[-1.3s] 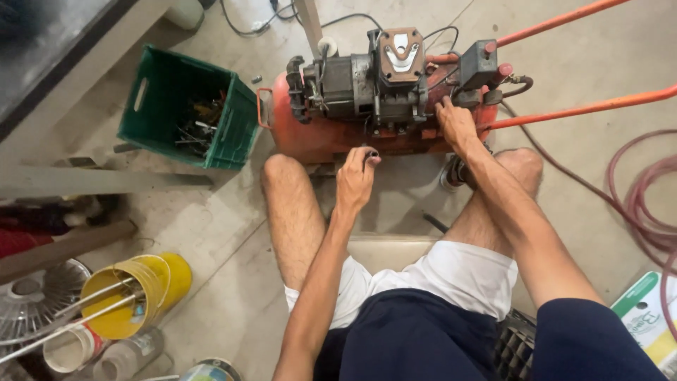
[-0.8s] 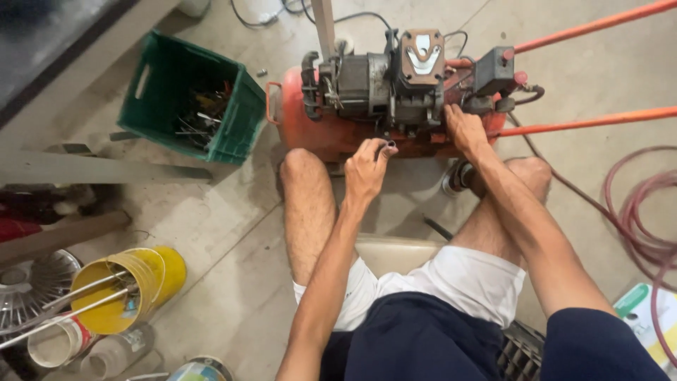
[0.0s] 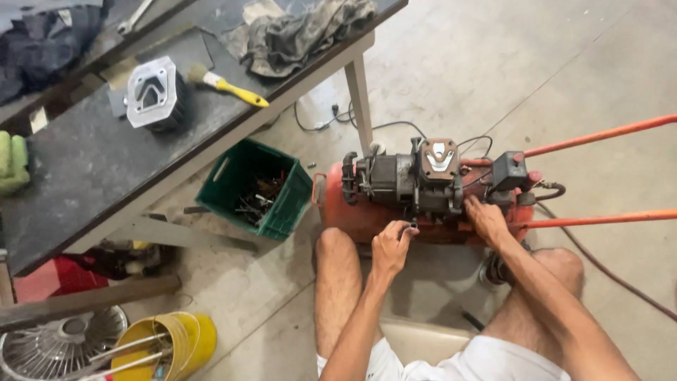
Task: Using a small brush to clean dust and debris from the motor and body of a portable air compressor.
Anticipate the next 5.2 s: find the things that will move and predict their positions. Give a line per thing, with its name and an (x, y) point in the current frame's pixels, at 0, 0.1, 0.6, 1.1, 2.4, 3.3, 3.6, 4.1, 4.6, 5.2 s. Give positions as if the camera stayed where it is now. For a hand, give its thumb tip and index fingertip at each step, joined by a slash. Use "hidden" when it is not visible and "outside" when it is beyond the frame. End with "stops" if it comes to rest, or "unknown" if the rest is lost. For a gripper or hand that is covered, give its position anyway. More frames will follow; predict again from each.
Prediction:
metal socket wrench: (413, 226) (412, 225) (412, 230) (412, 228) (414, 208) (410, 213) (408, 214) (396, 214) (388, 218) (364, 240)
left hand: (416, 227)/(414, 230) (415, 226)/(413, 230) (417, 230)/(413, 233) (417, 228)/(413, 231) (418, 209)/(412, 214) (415, 213)/(409, 215) (414, 215)/(409, 215) (398, 210)/(403, 216) (389, 215)/(395, 218) (352, 249)/(358, 247)
right hand: (475, 212)/(468, 203) (474, 212)/(467, 203) (476, 210)/(470, 204) (477, 208)/(474, 202) (471, 207)/(466, 202) (472, 208)/(467, 201) (469, 209)/(460, 196) (444, 212)/(441, 214) (445, 208)/(442, 213) (433, 212)/(437, 210)

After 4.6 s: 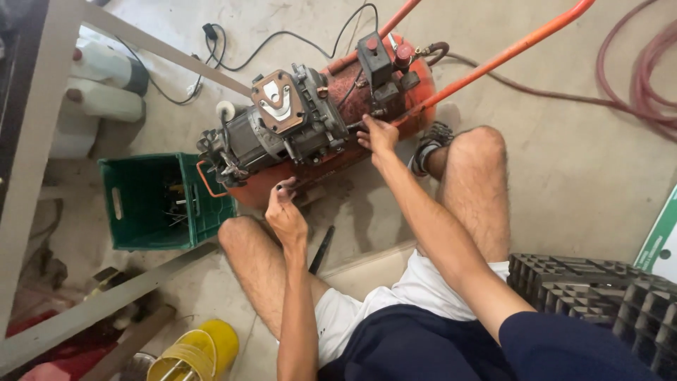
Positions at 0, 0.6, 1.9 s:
metal socket wrench: (282, 188) (295, 203) (271, 195)
left hand: (277, 188)/(293, 181) (287, 221)/(294, 213) (276, 194)/(278, 188)
right hand: (366, 115)/(369, 120) (357, 126)/(361, 120) (358, 136)/(371, 126)

